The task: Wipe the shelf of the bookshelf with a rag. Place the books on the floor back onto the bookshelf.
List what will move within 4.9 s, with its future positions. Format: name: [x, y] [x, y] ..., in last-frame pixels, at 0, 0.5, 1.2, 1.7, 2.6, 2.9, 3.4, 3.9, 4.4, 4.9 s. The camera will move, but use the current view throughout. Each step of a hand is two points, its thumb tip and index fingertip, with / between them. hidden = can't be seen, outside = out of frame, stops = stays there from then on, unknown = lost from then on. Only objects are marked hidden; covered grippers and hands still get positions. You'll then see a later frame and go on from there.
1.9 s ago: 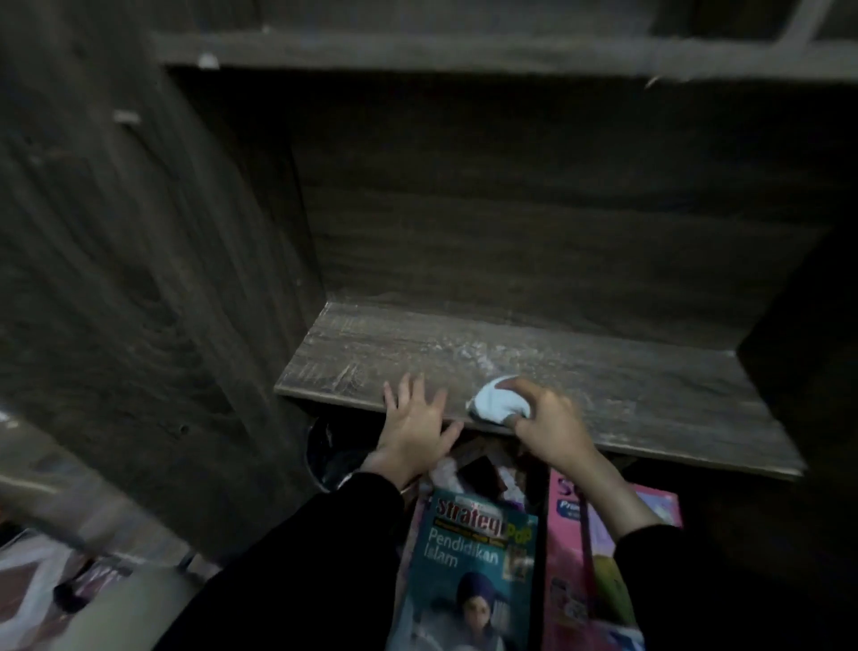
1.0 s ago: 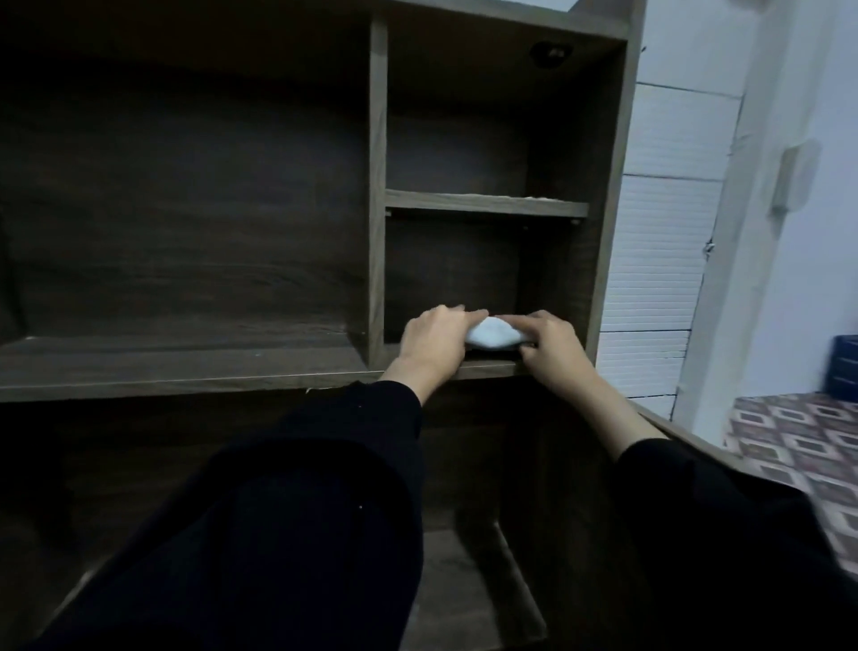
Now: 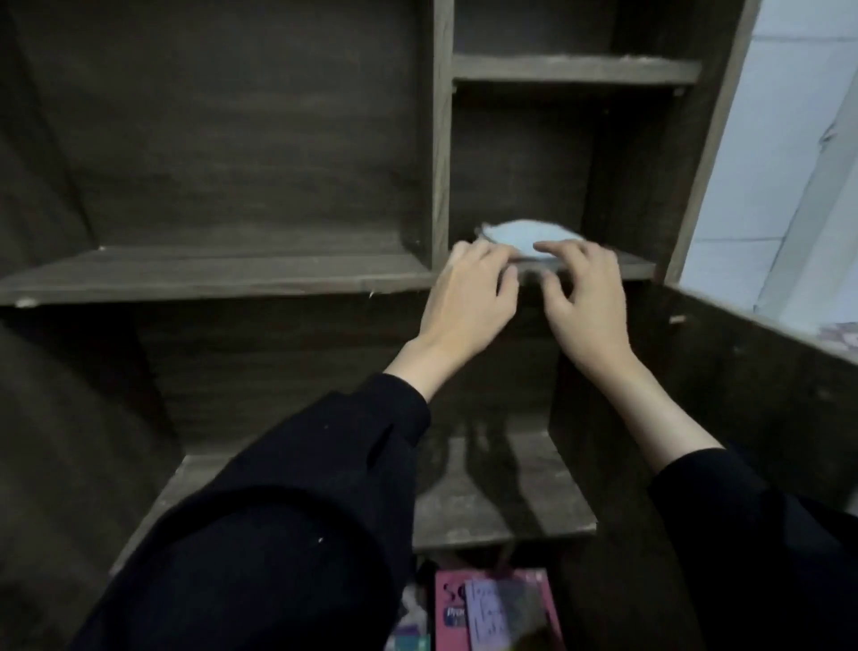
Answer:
light blue rag: [528, 239] hidden hidden hidden hidden hidden hidden hidden hidden [474, 265]
book stack with teal Strategi cover: [409, 628] [409, 628] [409, 628] [409, 628] outside outside outside outside outside [246, 524]
left hand: [511, 263]/[517, 252] [338, 642]/[351, 646] outside outside outside outside outside outside outside [236, 515]/[180, 437]
right hand: [548, 267]/[541, 242] [410, 631]/[388, 632] outside outside outside outside outside outside outside [294, 545]/[318, 460]

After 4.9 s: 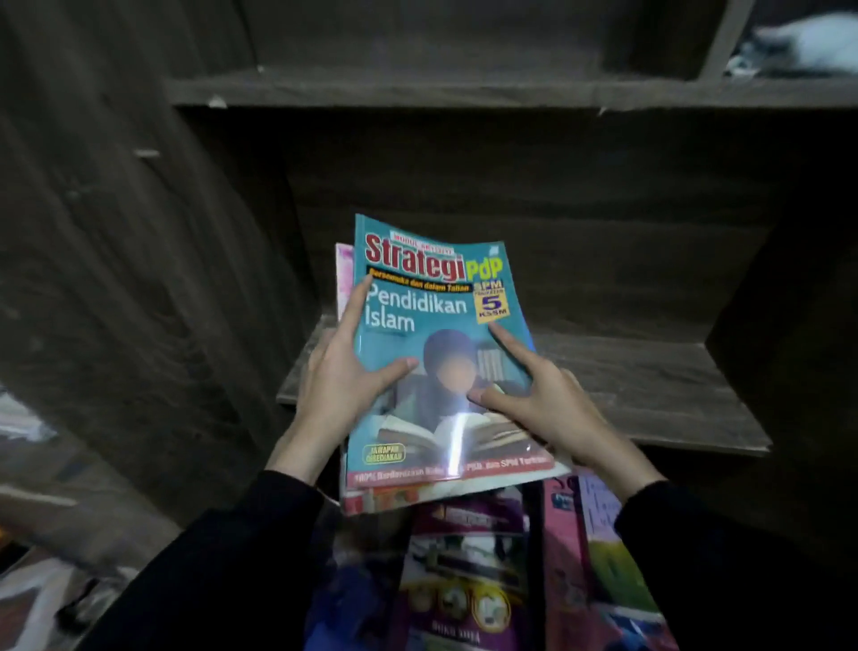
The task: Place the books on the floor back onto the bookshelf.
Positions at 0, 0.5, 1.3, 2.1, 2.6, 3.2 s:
book stack with teal Strategi cover: [436, 360] [446, 284] [435, 293] [307, 270] [286, 274] [292, 277]
left hand: [412, 355]/[362, 269] [422, 300]/[386, 245] [424, 301]/[356, 239] [302, 284]/[256, 250] [301, 288]/[246, 254] [292, 305]/[253, 251]
right hand: [470, 392]/[489, 317] [453, 324]/[491, 267] [439, 326]/[512, 268] [316, 304]/[349, 228] [293, 299]/[316, 248] [312, 356]/[310, 285]

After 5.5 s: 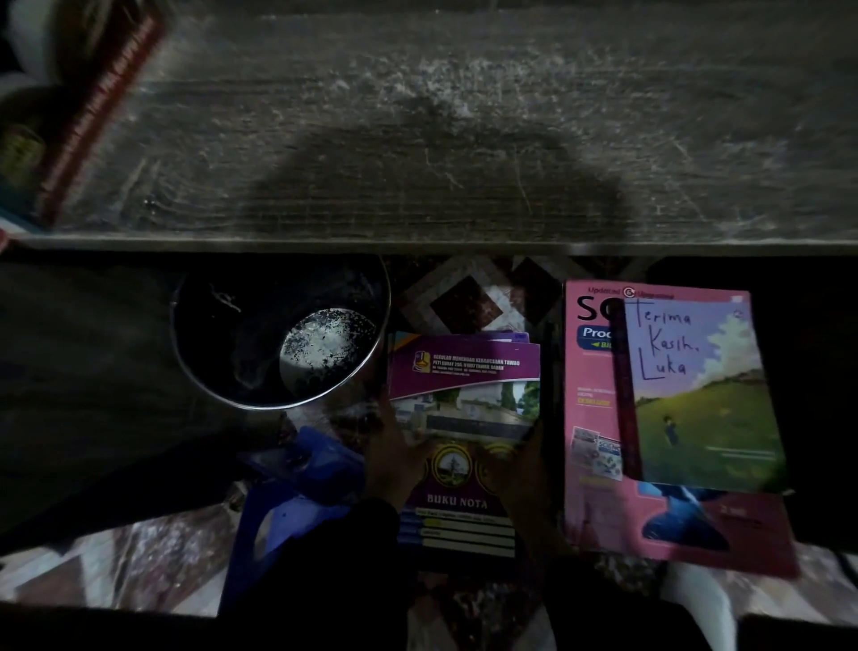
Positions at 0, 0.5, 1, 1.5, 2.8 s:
book stack with purple Buku Nota cover: hidden [469, 448] [456, 458] [448, 510] outside

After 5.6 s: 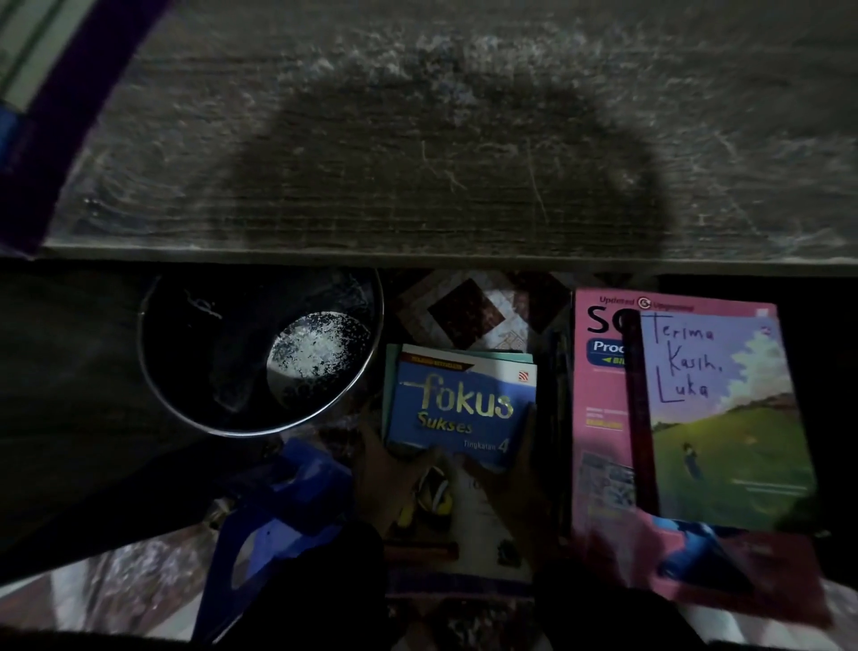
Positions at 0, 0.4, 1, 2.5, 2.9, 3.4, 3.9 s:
book stack with blue Fokus cover: [456, 463] [450, 484] [434, 546] outside outside outside outside

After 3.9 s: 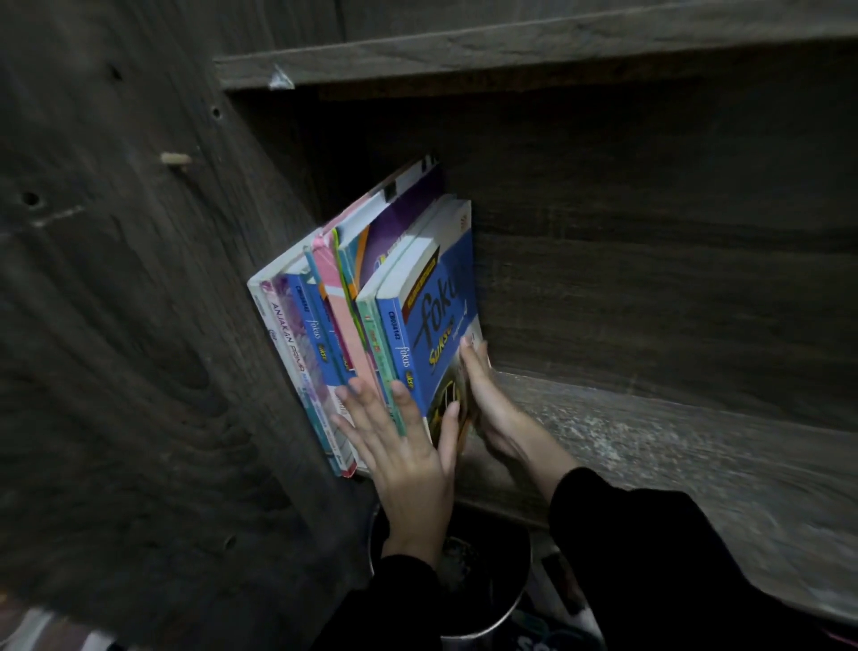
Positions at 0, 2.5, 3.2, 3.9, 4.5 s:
book stack with blue Fokus cover: [426, 322] [401, 329] stops
book stack with black Science cover: hidden outside [570, 318] [470, 302] [439, 297]
left hand: [453, 402]/[382, 376] outside [532, 385]/[558, 297] [474, 413]/[489, 354] [471, 416]/[434, 360]
right hand: [453, 327]/[475, 337] outside [601, 340]/[684, 201] [487, 347]/[497, 310] [474, 348]/[487, 325]

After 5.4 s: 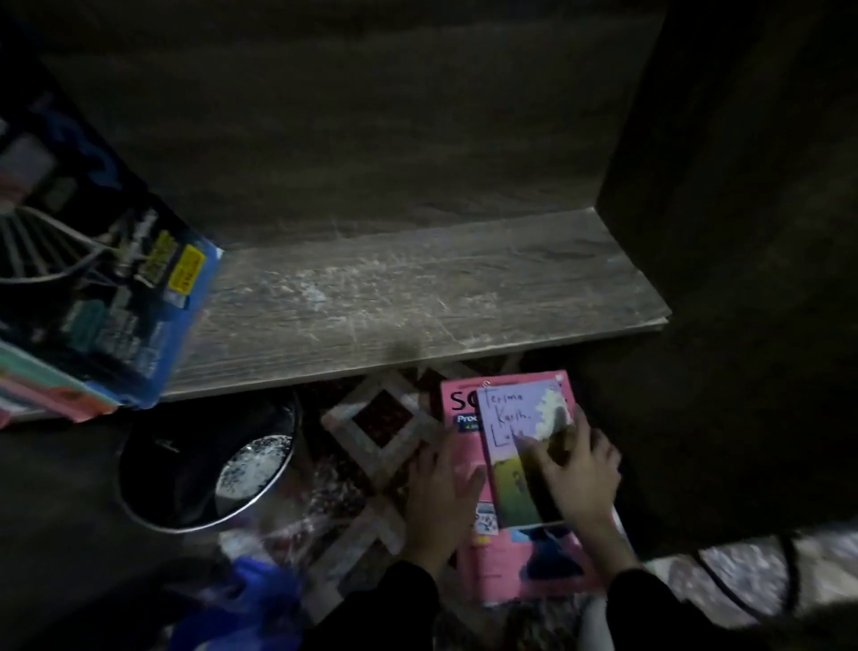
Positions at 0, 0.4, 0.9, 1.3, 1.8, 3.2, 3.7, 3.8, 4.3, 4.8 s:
stack of pink Science book and purple-green novel: [523, 483] [527, 483] [500, 517] [500, 528] [495, 529] [59, 131] [60, 163] [61, 176] [71, 196] [76, 199]
left hand: [486, 463]/[458, 425] [502, 465]/[466, 432] [478, 503]/[462, 483] [481, 499]/[429, 462] [460, 490]/[440, 451] [116, 220]/outside [170, 262]/outside [184, 289]/outside [228, 319]/[120, 285] [221, 344]/[111, 297]
right hand: [526, 443]/[575, 416] [535, 437]/[586, 418] [513, 462]/[568, 435] [507, 487]/[562, 456] [505, 490]/[536, 442] [224, 231]/[245, 80] [221, 219]/[190, 132] [220, 237]/[199, 159] [210, 222]/[223, 193] [218, 270]/[232, 244]

